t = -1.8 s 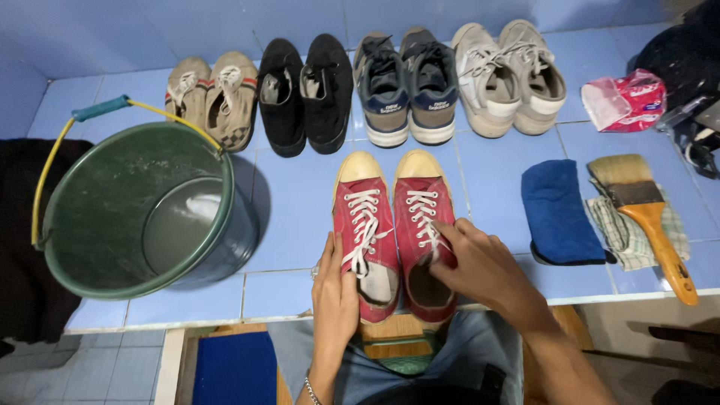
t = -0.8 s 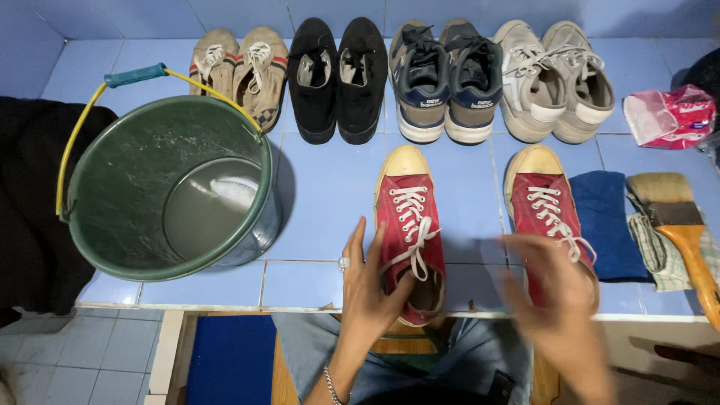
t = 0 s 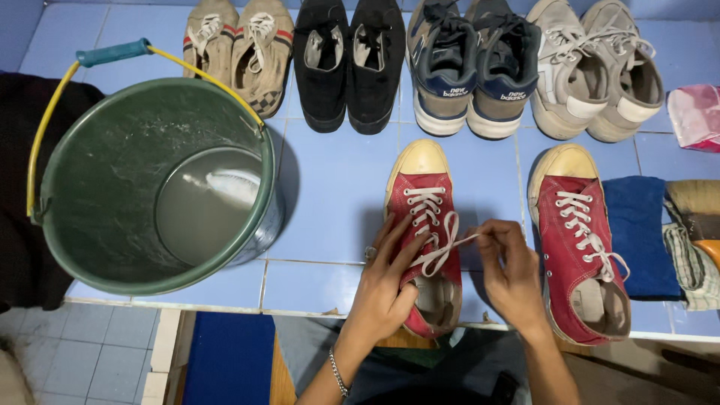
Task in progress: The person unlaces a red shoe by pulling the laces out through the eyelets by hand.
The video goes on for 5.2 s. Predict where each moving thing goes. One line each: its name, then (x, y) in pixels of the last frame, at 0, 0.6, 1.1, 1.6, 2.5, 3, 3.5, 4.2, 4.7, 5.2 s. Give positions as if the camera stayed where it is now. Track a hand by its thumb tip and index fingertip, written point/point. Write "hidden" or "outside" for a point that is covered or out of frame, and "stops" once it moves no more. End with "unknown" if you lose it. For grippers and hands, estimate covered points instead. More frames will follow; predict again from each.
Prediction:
red canvas sneaker: (425, 236) (425, 238) (426, 236) (428, 237) (428, 244) (427, 242) (427, 240) (417, 272) (435, 253) (423, 264)
white shoelace: (433, 230) (433, 230) (431, 232) (431, 233) (430, 227) (430, 227) (431, 227) (440, 276) stops
left hand: (405, 285)/(428, 234) (406, 283)/(425, 238) (432, 264)/(431, 264) (438, 275)/(440, 260) (364, 271)/(337, 236) (399, 274)/(408, 224) (393, 270)/(406, 239) (364, 269)/(388, 258) (398, 219)/(396, 176) (421, 273)/(395, 223)
right hand: (483, 239)/(483, 231) (554, 213)/(587, 185) (448, 260)/(450, 245) (445, 255)/(448, 246) (597, 251)/outside (460, 267)/(451, 232) (466, 268)/(457, 240) (474, 268)/(476, 203) (432, 306)/(484, 257) (460, 282)/(455, 260)

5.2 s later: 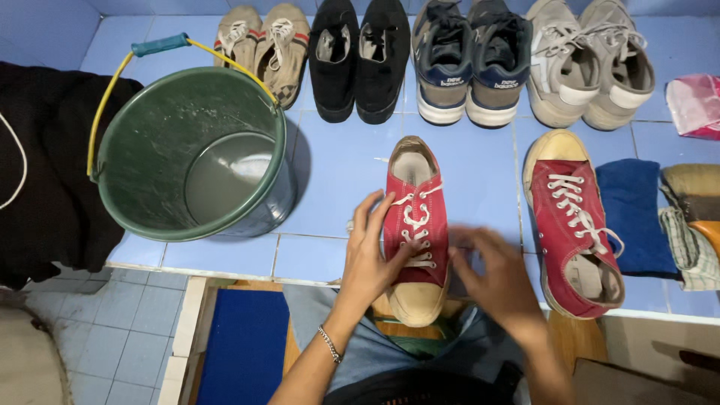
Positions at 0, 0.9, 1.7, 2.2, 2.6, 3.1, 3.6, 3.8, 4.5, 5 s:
red canvas sneaker: (416, 231) (414, 223) (420, 227) (415, 230) (419, 232) (426, 226) (426, 223) (425, 229) (431, 225) (444, 213)
white shoelace: (417, 233) (408, 218) (426, 224) (424, 231) (421, 233) (424, 224) (422, 218) (423, 224) (433, 204) (454, 183)
left hand: (416, 241)/(392, 195) (398, 219)/(415, 206) (399, 213)/(399, 216) (415, 214)/(387, 220) (405, 201)/(383, 224) (396, 204)/(381, 226) (420, 211)/(396, 227) (416, 209)/(389, 219) (437, 171)/(423, 197) (430, 193)/(402, 202)
right hand: (452, 251)/(448, 232) (434, 207)/(433, 202) (453, 205)/(458, 210) (460, 214)/(456, 217) (464, 208)/(464, 213) (520, 195)/(500, 217) (492, 189)/(504, 198) (495, 202)/(490, 215) (518, 166)/(467, 197) (480, 218)/(486, 219)

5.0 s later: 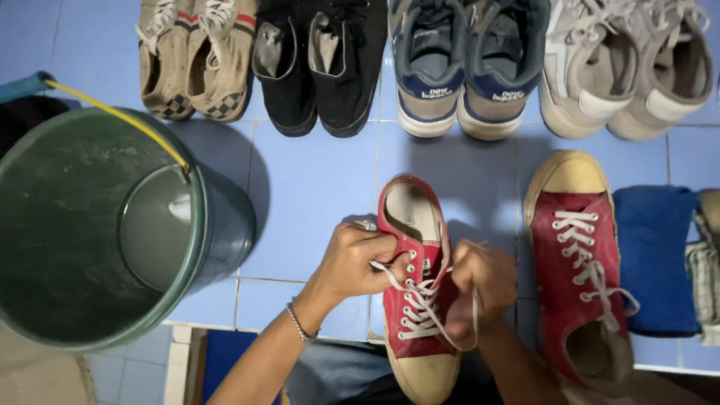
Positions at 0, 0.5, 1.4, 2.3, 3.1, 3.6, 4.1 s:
red canvas sneaker: (419, 287) (425, 298) (415, 306) (422, 292) stops
left hand: (405, 251)/(370, 264) (426, 280)/(396, 264) (390, 252)/(386, 251) (358, 245)/(341, 276) (343, 262)/(336, 284) (402, 281)/(397, 280) (389, 277)/(387, 278)
right hand: (457, 335)/(470, 299) (442, 271)/(444, 262) (511, 276)/(508, 271) (467, 250)/(473, 256) (476, 257)/(466, 252) (436, 274)/(443, 270) (442, 275)/(455, 279)

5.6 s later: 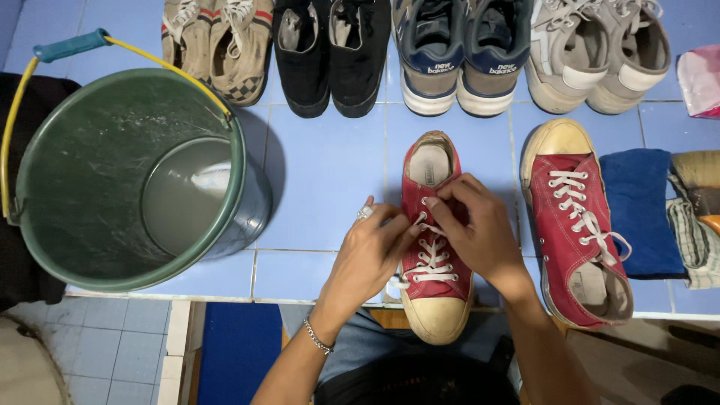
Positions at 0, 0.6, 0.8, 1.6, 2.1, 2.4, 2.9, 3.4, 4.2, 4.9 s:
left hand: (418, 229)/(406, 242) (419, 231)/(406, 248) (418, 230)/(407, 247) (389, 216)/(368, 186) (433, 203)/(425, 200) (434, 200)/(432, 196) (442, 197)/(441, 195) (442, 195)/(439, 196) (440, 194)/(436, 187) (420, 219)/(423, 216)
right hand: (429, 198)/(435, 204) (426, 211)/(425, 200) (425, 211)/(425, 199) (439, 229)/(449, 214) (452, 227)/(453, 228) (452, 218)/(453, 223) (452, 223)/(462, 223) (448, 213)/(446, 205) (496, 200)/(526, 169) (449, 233)/(440, 224)

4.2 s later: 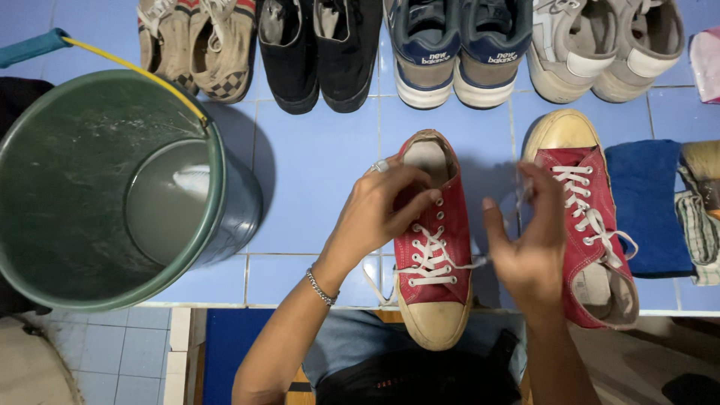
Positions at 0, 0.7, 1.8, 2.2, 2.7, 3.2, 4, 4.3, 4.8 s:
white shoelace: (431, 260) (429, 260) (424, 261) (425, 260) (426, 263) (425, 262) (420, 261) (416, 261) (412, 261)
left hand: (435, 195)/(430, 187) (415, 221)/(418, 218) (408, 228)/(410, 224) (414, 239)/(416, 232) (425, 241)/(394, 239) (413, 232)/(409, 235) (410, 235)/(402, 241) (410, 237)/(407, 243) (399, 206)/(408, 181)
right hand: (494, 200)/(525, 167) (446, 233)/(436, 225) (415, 231)/(416, 222) (418, 225)/(417, 216) (418, 229)/(418, 220) (424, 230)/(419, 222) (426, 235)/(427, 226) (421, 231)/(426, 226) (419, 234)/(418, 227)

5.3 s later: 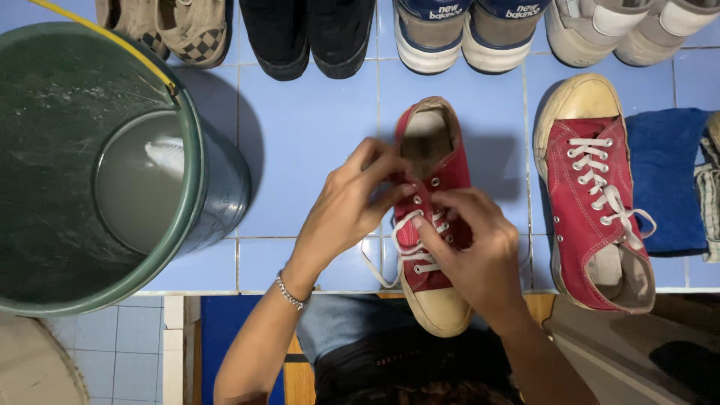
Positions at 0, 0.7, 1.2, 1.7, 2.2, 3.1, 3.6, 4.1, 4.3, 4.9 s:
red canvas sneaker: (434, 217) (424, 209) (413, 210) (419, 217) (420, 216) (413, 217) (417, 217) (419, 213) (418, 212) (422, 200)
white shoelace: (416, 242) (407, 235) (408, 238) (425, 240) (421, 246) (412, 239) (423, 245) (427, 233) (428, 231) (430, 224)
left hand: (412, 192)/(412, 176) (389, 197)/(388, 192) (385, 200)/(375, 194) (400, 216)/(396, 206) (396, 231)/(400, 214) (392, 223)/(401, 211) (397, 228)/(400, 220) (390, 216)/(399, 206) (390, 217)/(404, 205) (402, 200)/(414, 191)
right hand: (417, 219)/(432, 200) (413, 217)/(416, 213) (409, 220)/(412, 212) (439, 213)/(422, 209) (414, 228)/(409, 236) (403, 235)/(407, 225) (419, 225)/(427, 239) (435, 208)/(468, 227) (452, 190)/(450, 199) (437, 195)/(435, 194)

